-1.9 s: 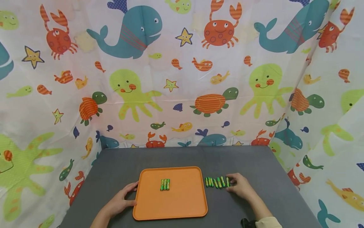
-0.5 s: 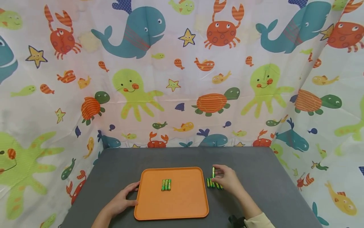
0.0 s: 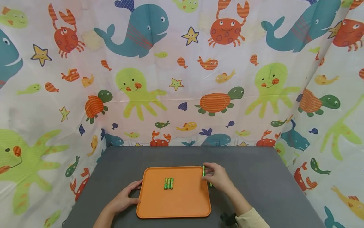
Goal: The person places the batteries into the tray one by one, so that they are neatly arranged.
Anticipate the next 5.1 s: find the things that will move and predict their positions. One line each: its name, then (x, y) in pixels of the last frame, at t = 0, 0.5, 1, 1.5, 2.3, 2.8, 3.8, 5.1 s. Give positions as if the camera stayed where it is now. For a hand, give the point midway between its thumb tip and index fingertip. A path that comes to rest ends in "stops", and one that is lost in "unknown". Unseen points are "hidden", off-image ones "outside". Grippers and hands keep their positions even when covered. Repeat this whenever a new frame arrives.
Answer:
green battery: (204, 171) (191, 172) (181, 177) (175, 184) stops
right hand: (203, 170) (191, 172) (181, 177) (175, 182) (184, 177) (199, 177) (226, 179) (226, 174)

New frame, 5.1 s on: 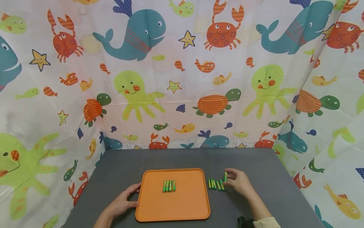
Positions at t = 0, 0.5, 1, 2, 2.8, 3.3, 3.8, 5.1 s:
green battery: (226, 177) (216, 172) (203, 172) (183, 181) (177, 186) stops
right hand: (225, 175) (215, 171) (202, 171) (183, 180) (176, 185) (183, 179) (193, 175) (221, 186)

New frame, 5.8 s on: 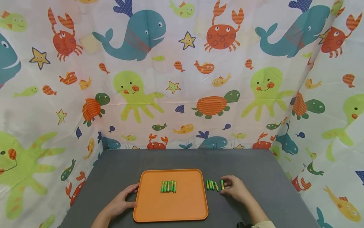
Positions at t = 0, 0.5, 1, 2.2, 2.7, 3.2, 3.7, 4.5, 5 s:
green battery: (222, 184) (214, 180) (205, 178) (184, 180) (179, 185) stops
right hand: (221, 184) (214, 180) (205, 177) (183, 181) (179, 185) (178, 185) (188, 178) (210, 177) (216, 186)

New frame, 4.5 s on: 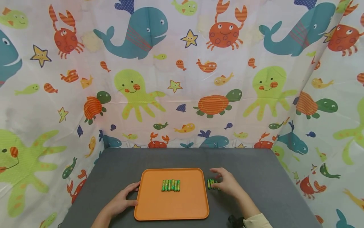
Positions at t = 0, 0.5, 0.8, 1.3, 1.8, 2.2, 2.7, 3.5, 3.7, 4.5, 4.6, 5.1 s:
green battery: (218, 185) (218, 185) (218, 185) (218, 186) (220, 179) (214, 176) (201, 178) (187, 183) (183, 184) stops
right hand: (211, 176) (218, 185) (217, 185) (219, 185) (220, 179) (214, 175) (201, 177) (186, 182) (185, 182) (198, 175) (201, 174) (215, 179)

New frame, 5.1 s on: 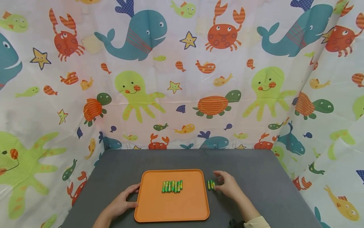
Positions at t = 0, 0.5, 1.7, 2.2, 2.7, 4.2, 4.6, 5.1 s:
green battery: (214, 185) (215, 186) (193, 181) (187, 184) (183, 185) stops
green battery: (212, 185) (212, 185) (212, 185) (212, 185) (212, 185) (212, 185) (213, 183) (204, 179)
right hand: (215, 179) (215, 186) (194, 181) (187, 184) (192, 181) (212, 186) (213, 183) (204, 179)

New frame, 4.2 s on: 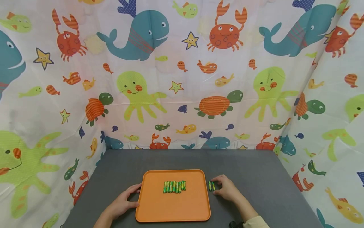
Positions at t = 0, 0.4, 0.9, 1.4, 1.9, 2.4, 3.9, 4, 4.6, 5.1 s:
green battery: (213, 186) (215, 184) (206, 180) (193, 183) (186, 185) stops
green battery: (210, 186) (210, 186) hidden hidden hidden hidden (201, 179) (199, 179) (189, 183) (189, 183)
right hand: (213, 186) (214, 183) (205, 179) (193, 182) (190, 182) (201, 177) (202, 178) (200, 178) (193, 180) (195, 179)

